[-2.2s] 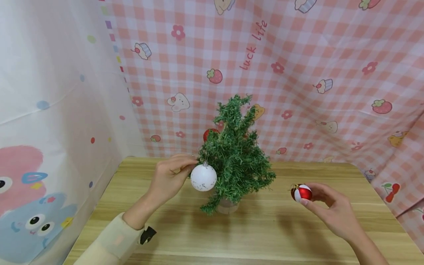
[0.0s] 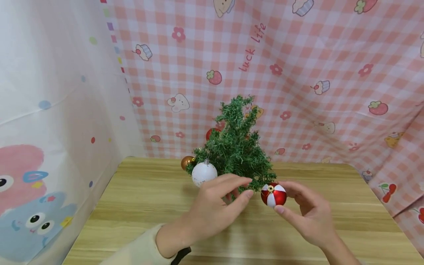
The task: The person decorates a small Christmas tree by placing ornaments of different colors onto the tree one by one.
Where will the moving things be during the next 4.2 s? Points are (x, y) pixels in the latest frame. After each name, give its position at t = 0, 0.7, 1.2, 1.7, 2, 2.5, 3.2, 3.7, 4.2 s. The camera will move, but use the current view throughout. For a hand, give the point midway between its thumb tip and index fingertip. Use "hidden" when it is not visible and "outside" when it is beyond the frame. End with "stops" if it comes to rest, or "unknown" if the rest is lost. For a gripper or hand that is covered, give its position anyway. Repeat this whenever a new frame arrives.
red and white striped ball ornament: (274, 195) (268, 198) (266, 199) (263, 201) (244, 217) (251, 213) (253, 209) (251, 199) hidden
left hand: (250, 186) (254, 192) (250, 195) (249, 195) (250, 196) (251, 196) (250, 190) (245, 177) unknown
right hand: (273, 192) (268, 196) (266, 197) (262, 198) (257, 199) (253, 199) (254, 191) (252, 181) unknown

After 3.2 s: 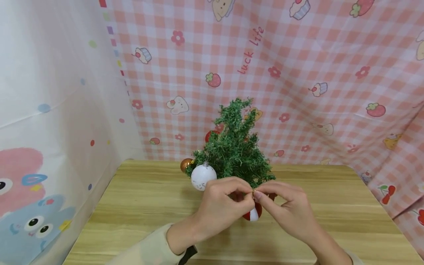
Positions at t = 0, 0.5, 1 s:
red and white striped ball ornament: (252, 211) (250, 201) hidden
left hand: (249, 192) (245, 179) unknown
right hand: (253, 193) (251, 182) unknown

